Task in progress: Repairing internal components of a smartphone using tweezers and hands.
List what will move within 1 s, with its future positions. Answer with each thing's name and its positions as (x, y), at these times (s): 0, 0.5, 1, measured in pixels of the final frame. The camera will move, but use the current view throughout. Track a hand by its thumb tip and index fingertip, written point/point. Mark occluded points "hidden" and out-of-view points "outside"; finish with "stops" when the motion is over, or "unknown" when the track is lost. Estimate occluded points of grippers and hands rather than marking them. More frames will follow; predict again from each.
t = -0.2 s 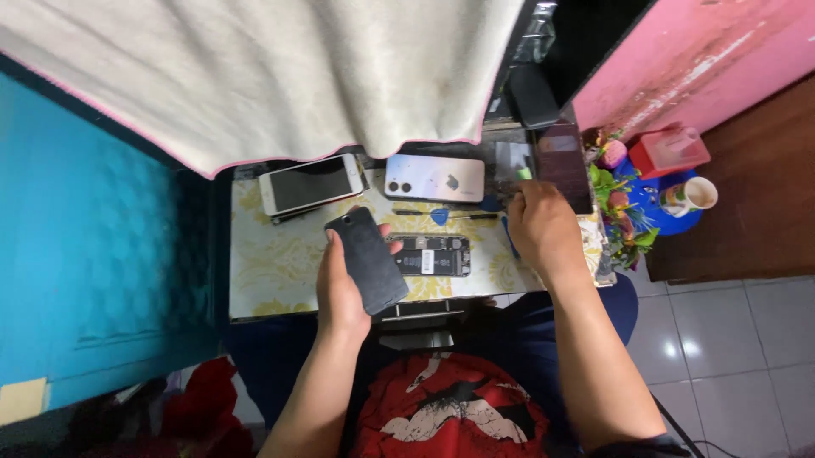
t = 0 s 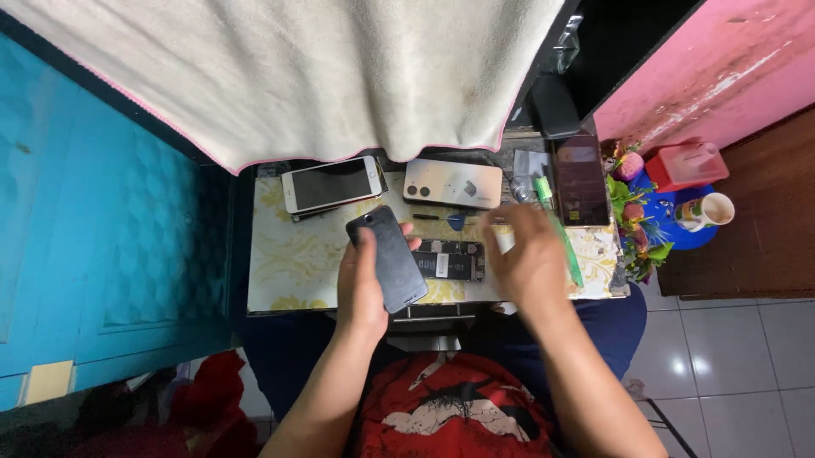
left hand: (365, 226)/(387, 219) (404, 223)/(401, 216) (396, 212)/(401, 210)
right hand: (484, 229)/(488, 215) (408, 271)/(409, 274) (409, 263)/(409, 266)

